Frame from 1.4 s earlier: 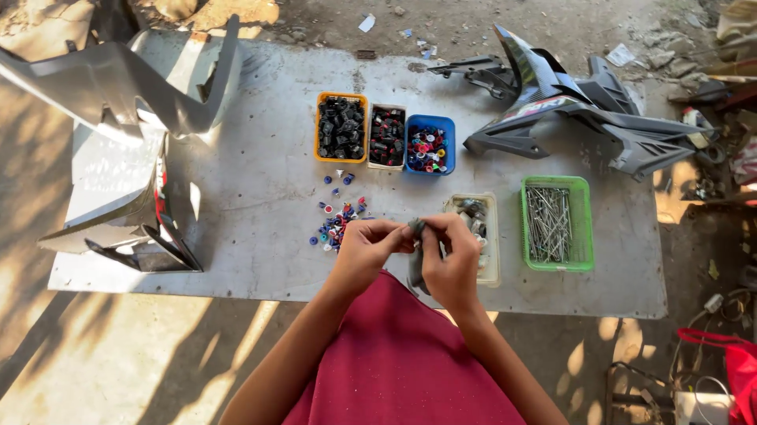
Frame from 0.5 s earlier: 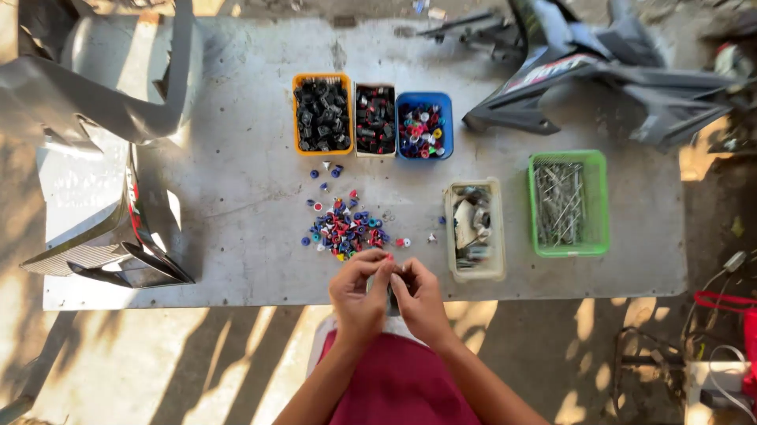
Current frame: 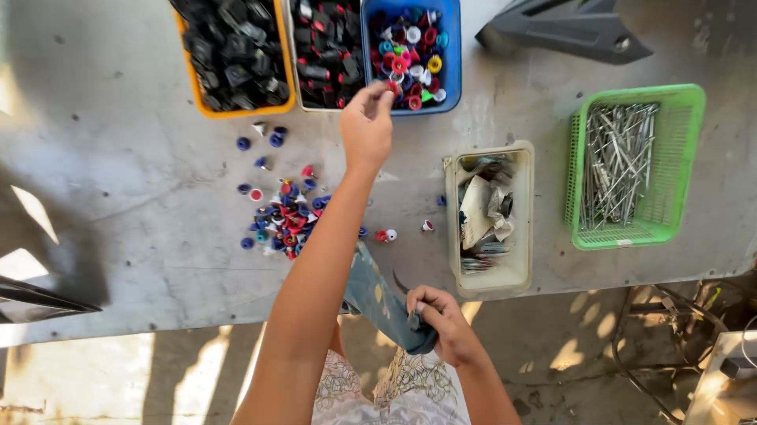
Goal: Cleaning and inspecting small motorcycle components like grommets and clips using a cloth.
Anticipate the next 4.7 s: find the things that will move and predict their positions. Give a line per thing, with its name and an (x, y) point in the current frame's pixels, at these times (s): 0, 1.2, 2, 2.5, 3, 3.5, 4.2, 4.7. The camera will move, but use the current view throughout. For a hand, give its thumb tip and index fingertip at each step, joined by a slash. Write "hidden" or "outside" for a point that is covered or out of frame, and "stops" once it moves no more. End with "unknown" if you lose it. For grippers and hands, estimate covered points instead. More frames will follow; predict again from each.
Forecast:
grey-blue cloth: (384, 305) (392, 359) outside outside outside (401, 297) (407, 272) (431, 308)
small white and red cap: (381, 236) (395, 361) outside outside outside (393, 165) hidden hidden
small white cap: (392, 235) (392, 235) (392, 235) (392, 235) (392, 235) (392, 235) (397, 267) (403, 305)
left hand: (388, 97)/(388, 89) (396, 408)/(391, 388) outside outside outside (399, 160)/(397, 171) (402, 222)/(399, 216) (406, 304)/(405, 302)
right hand: (417, 309)/(414, 312) (407, 365)/(399, 355) outside outside outside (424, 266)/(425, 263) (434, 253)/(435, 247) (413, 314)/(410, 315)

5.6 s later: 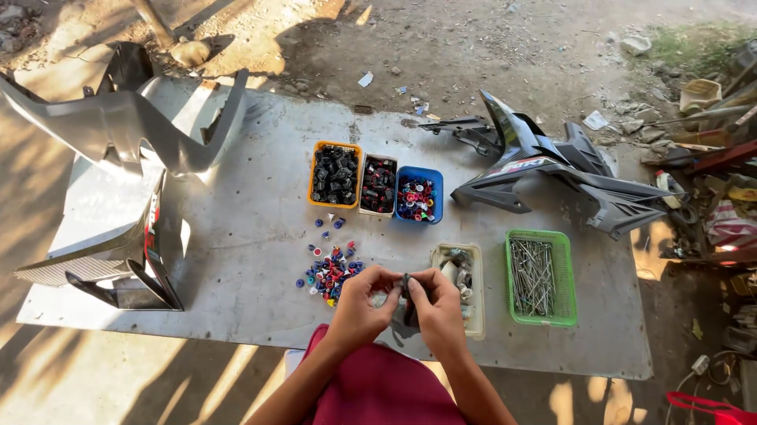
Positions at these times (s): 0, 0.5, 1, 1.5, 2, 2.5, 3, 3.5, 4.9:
grey-blue cloth: (406, 313) (400, 327) (396, 322) (423, 302) (396, 317) (393, 318) (399, 322) (429, 279) (424, 317)
small white cap: (399, 284) (403, 308) (393, 294) (378, 294) (388, 275) (405, 218) hidden hidden hidden
small white and red cap: (417, 287) (417, 287) (417, 287) (417, 287) (417, 287) (417, 287) (419, 290) (420, 266) (401, 278)
left hand: (399, 294)/(402, 281) (400, 316)/(402, 297) (388, 291)/(393, 285) (371, 288)/(379, 286) (384, 264)/(393, 265) (410, 219)/(404, 214) (415, 297)/(415, 292) (416, 282)/(425, 278) (393, 278)/(401, 274)
right hand: (411, 285)/(406, 284) (409, 298)/(408, 300) (400, 311)/(399, 298) (385, 314)/(381, 309) (391, 293)/(390, 290) (426, 318)/(428, 306) (425, 327)/(425, 321) (423, 276)/(423, 271) (467, 292)/(466, 287)

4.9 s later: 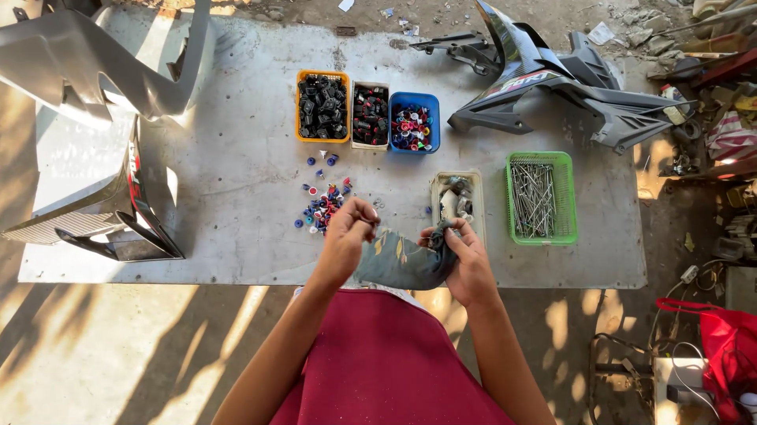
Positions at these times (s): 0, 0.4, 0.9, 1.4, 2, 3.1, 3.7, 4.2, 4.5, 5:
grey-blue cloth: (406, 261) (420, 254) (406, 248) (402, 234) (401, 245) (412, 231) (382, 236) (375, 225) (379, 217) (372, 231)
small white and red cap: (371, 221) (405, 223) (394, 221) (383, 219) (400, 203) (400, 197) (369, 212) (376, 194) (389, 131) hidden
left hand: (367, 222)/(375, 217) (401, 222)/(406, 222) (242, 227)/(224, 204) (384, 230)/(383, 183) (400, 212)/(409, 198) (401, 205)/(399, 194) (369, 226)/(378, 230) (376, 198)/(375, 200) (391, 141)/(391, 137) (360, 225)/(359, 219)
right hand: (451, 230)/(450, 225) (441, 223)/(438, 218) (439, 206)/(439, 204) (393, 218)/(393, 214) (407, 216)/(407, 213) (407, 203)/(410, 198) (376, 225)/(375, 215) (370, 214)/(369, 210) (404, 204)/(403, 197) (395, 222)/(396, 217)

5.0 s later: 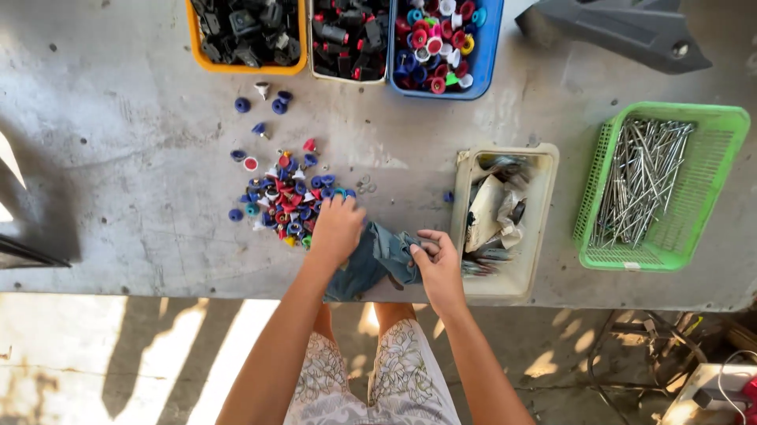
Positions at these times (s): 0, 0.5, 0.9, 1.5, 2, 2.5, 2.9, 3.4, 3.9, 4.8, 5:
grey-blue cloth: (376, 260) (365, 295) outside outside outside outside outside outside outside (374, 279) (377, 263)
small blue cap: hidden (369, 303) outside outside outside outside outside outside outside (407, 40) hidden
left hand: (359, 226)/(358, 218) (368, 324)/(372, 288) outside outside outside outside outside outside outside (395, 52)/(408, 32) (338, 130)/(339, 123)
right hand: (415, 247)/(417, 233) (383, 308)/(376, 304) outside outside outside outside outside outside outside (392, 291)/(390, 282) (386, 282)/(383, 272)

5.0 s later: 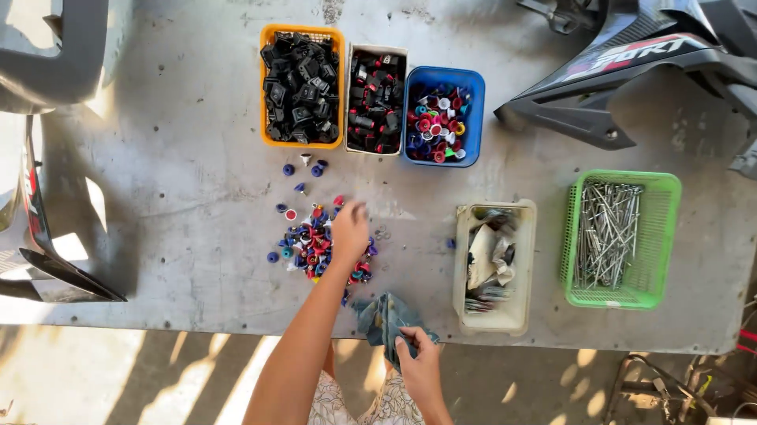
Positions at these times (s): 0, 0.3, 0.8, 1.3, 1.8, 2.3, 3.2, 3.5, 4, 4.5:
grey-blue cloth: (390, 325) (387, 316) (384, 341) (393, 406) outside outside outside outside outside (383, 418)
small purple cap: (371, 250) (371, 250) (361, 280) outside hidden hidden hidden hidden hidden outside
left hand: (361, 212)/(362, 205) (356, 261)/(356, 242) (377, 274)/(374, 265) (377, 420)/(363, 387) outside outside outside outside outside (372, 344)/(374, 326)
right hand: (398, 341)/(395, 332) (395, 334)/(392, 327) (405, 353)/(413, 332) (395, 416)/(393, 414) outside outside outside outside outside (394, 402)/(387, 386)

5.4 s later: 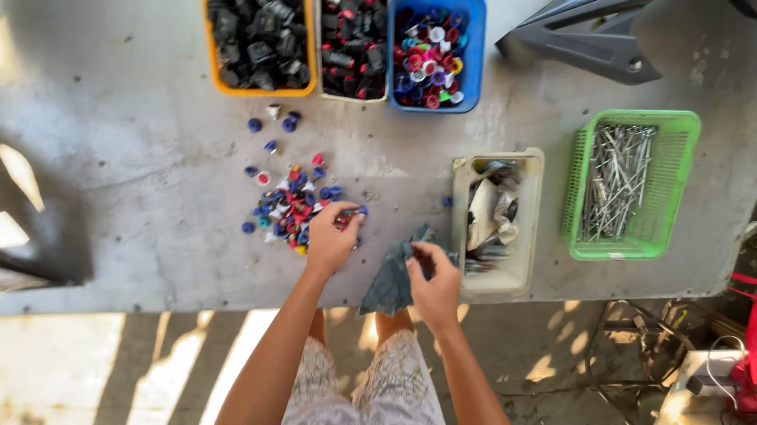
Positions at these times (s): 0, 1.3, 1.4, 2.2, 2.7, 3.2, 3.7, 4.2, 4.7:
grey-blue cloth: (395, 279) outside outside outside outside outside outside outside outside
small blue cap: (361, 211) outside outside outside outside outside outside outside outside
left hand: (361, 218)/(357, 210) outside outside outside outside outside outside outside outside
right hand: (411, 263)/(410, 247) outside outside outside outside outside outside outside outside

